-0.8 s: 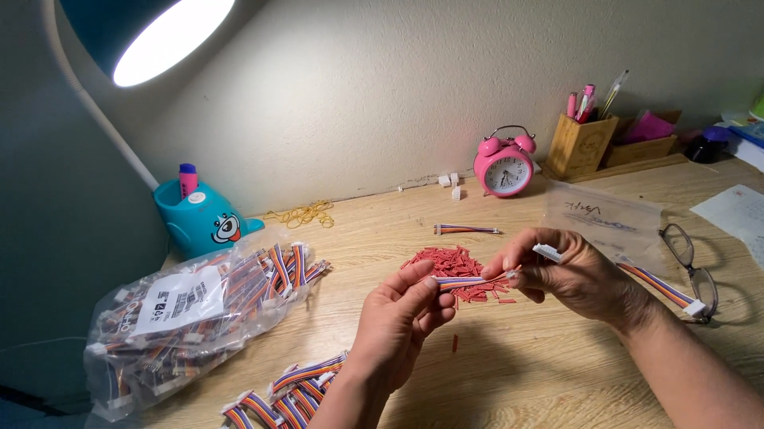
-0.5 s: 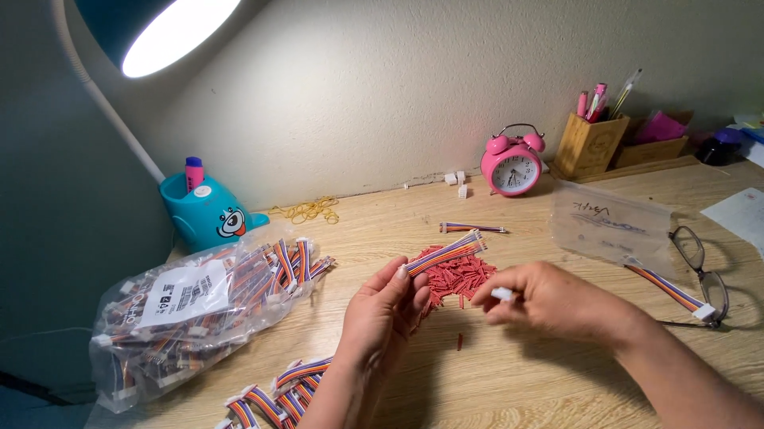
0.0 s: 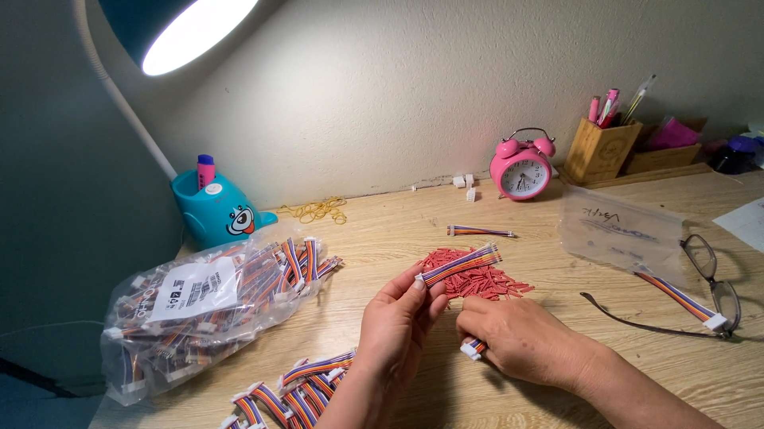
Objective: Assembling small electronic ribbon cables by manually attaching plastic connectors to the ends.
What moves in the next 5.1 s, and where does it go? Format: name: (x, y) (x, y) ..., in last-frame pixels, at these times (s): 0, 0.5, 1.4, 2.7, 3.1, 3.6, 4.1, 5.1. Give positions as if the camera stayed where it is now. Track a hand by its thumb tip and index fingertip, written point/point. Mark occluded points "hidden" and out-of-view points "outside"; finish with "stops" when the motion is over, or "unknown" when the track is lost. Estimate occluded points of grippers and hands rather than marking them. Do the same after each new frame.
multicolored ribbon cable with white connector: (460, 265) (457, 288) (460, 296) (480, 286) (477, 284) (472, 293) (466, 301) (463, 302)
multicolored ribbon cable with white connector: (475, 347) (501, 286) (500, 293) (494, 305) (505, 297) (495, 308) (487, 316) (499, 314)
left hand: (423, 283)/(423, 266) (446, 292)/(448, 282) (452, 286)/(457, 293) (456, 290)/(459, 294) (457, 297)/(454, 282) (453, 297)/(452, 285) (457, 305)/(453, 289) (459, 303)/(456, 292)
right hand: (477, 343)/(475, 342) (468, 294)/(466, 299) (467, 294)/(467, 294) (464, 300)/(461, 279) (476, 294)/(468, 272) (477, 303)/(464, 279) (488, 321)/(461, 293) (465, 312)/(451, 293)

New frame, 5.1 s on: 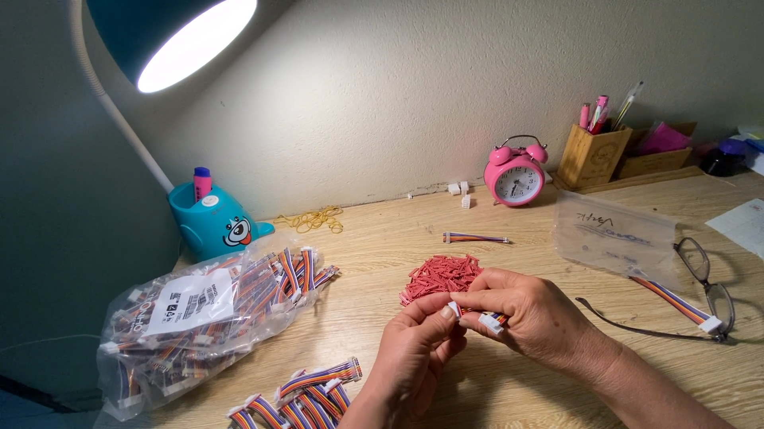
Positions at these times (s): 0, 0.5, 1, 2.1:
multicolored ribbon cable with white connector: (494, 321) (489, 302) (473, 302) (464, 309)
right hand: (460, 319)/(446, 301) (476, 318)/(459, 274) (476, 307)/(493, 321) (467, 314)/(494, 334)

